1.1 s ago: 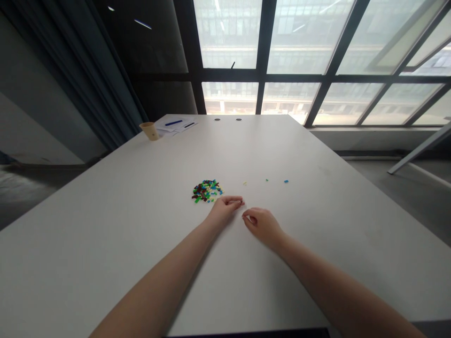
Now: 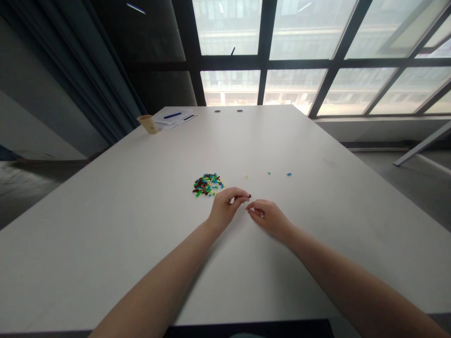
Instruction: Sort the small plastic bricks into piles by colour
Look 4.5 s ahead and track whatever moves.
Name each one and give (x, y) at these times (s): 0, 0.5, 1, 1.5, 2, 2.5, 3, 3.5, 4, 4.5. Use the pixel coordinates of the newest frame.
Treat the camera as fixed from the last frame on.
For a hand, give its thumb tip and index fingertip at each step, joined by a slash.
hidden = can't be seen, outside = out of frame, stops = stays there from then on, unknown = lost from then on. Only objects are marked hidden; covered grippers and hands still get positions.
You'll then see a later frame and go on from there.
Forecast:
pale yellow plastic brick: hidden hidden hidden hidden (243, 192) (246, 204) (249, 186) (251, 174) (248, 178) (248, 178)
left hand: (246, 197)/(248, 199) (248, 201)/(251, 202) (206, 183)/(213, 181) (221, 190)/(225, 190) (240, 192)/(240, 188) (241, 206)/(243, 204) (244, 207)/(246, 209) (225, 182)/(224, 180) (218, 180)/(220, 177) (222, 189)/(224, 189)
right hand: (251, 212)/(246, 212) (253, 203)/(249, 199) (249, 191)/(246, 190) (256, 191)/(252, 188) (255, 205)/(248, 203) (255, 205)/(249, 204) (246, 210)/(240, 205) (254, 174)/(251, 174) (253, 168)/(251, 167) (250, 208)/(260, 216)

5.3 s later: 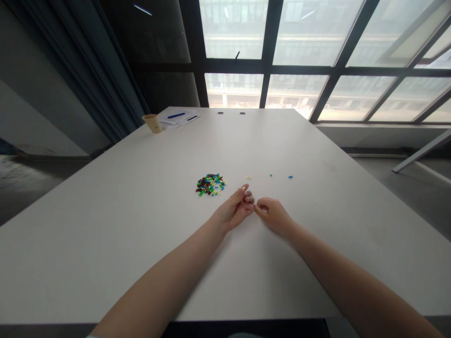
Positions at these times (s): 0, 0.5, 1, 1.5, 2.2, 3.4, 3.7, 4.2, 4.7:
pale yellow plastic brick: (247, 188) (250, 193) (253, 199) (255, 177) stops
left hand: (245, 188)/(248, 188) (249, 191)/(252, 193) (254, 198)/(255, 203) (217, 181)/(222, 179) (212, 189)/(218, 186) (252, 201)/(251, 197) (252, 205)/(254, 199) (253, 205)/(252, 199) (253, 202)/(245, 195)
right hand: (254, 207)/(261, 216) (252, 207)/(256, 214) (259, 203)/(252, 200) (258, 178)/(255, 178) (257, 172)/(255, 173) (259, 213)/(255, 217) (259, 213)/(255, 217) (262, 205)/(255, 202) (261, 201)/(256, 200)

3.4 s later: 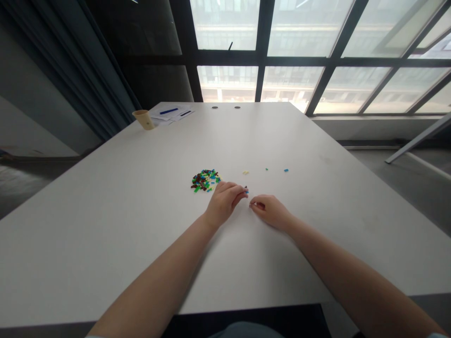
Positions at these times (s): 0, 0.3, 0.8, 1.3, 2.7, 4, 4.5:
blue plastic brick: (247, 193) (248, 194) (250, 197) (252, 194) (288, 172) stops
left hand: (246, 195)/(245, 190) (246, 199)/(248, 193) (247, 199)/(246, 193) (248, 196)/(240, 189) (247, 194)/(247, 185) (217, 183)/(218, 182) (230, 175)/(233, 180)
right hand: (254, 206)/(251, 211) (254, 206)/(251, 211) (256, 199)/(249, 195) (256, 195)/(250, 194) (288, 172)/(288, 173) (268, 187)/(265, 190) (268, 188)/(264, 190)

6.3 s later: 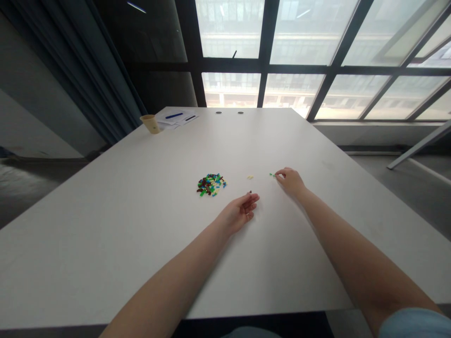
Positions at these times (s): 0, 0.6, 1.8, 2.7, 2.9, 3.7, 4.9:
blue plastic brick: hidden hidden hidden (257, 200) (259, 197) (296, 176) (294, 179)
left hand: (250, 194)/(256, 196) (230, 186)/(233, 185) (230, 184)/(231, 182) (256, 195)/(258, 202) (255, 193)/(259, 198) (258, 199)/(258, 200) (225, 189)/(228, 187)
right hand: (277, 175)/(275, 175) (271, 186)/(271, 192) (265, 202)/(269, 209) (265, 202)/(270, 210) (271, 196)/(266, 195) (298, 175)/(296, 177) (255, 217)/(264, 223)

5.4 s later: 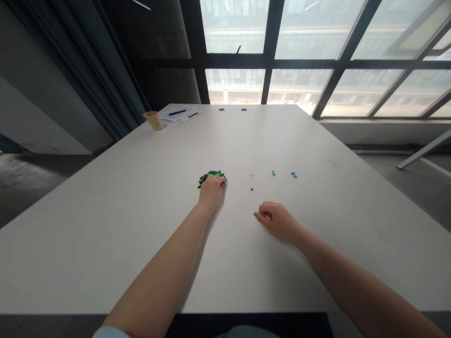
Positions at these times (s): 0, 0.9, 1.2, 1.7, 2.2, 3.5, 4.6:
blue plastic brick: hidden hidden hidden hidden (249, 189) (260, 201) (298, 176)
left hand: (223, 184)/(227, 186) (225, 182)/(227, 183) (225, 185)/(226, 187) (228, 187)/(230, 185) (251, 193)/(251, 189) (263, 204)/(267, 203) (223, 186)/(226, 188)

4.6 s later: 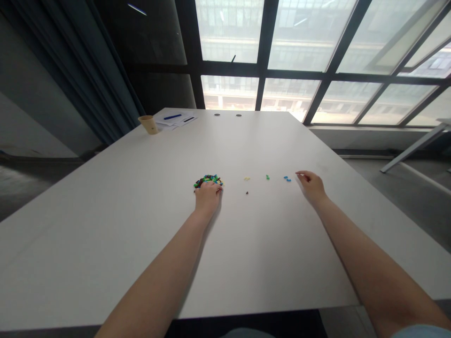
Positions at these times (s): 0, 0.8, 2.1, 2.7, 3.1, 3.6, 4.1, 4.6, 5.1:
blue plastic brick: hidden hidden (254, 201) (263, 199) (293, 181) stops
left hand: (220, 190)/(222, 191) (224, 190)/(226, 191) (255, 201)/(253, 206) (252, 201)/(251, 209) (249, 201)/(248, 207) (246, 198)/(246, 205) (215, 196)/(218, 194) (213, 194)/(214, 195) (223, 183)/(224, 181)
right hand: (299, 175)/(295, 174) (297, 181)/(292, 179) (257, 203)/(253, 199) (267, 199)/(262, 196) (295, 179)/(294, 180) (294, 179)/(293, 182) (268, 198)/(281, 205) (265, 202)/(278, 207) (265, 202)/(278, 208)

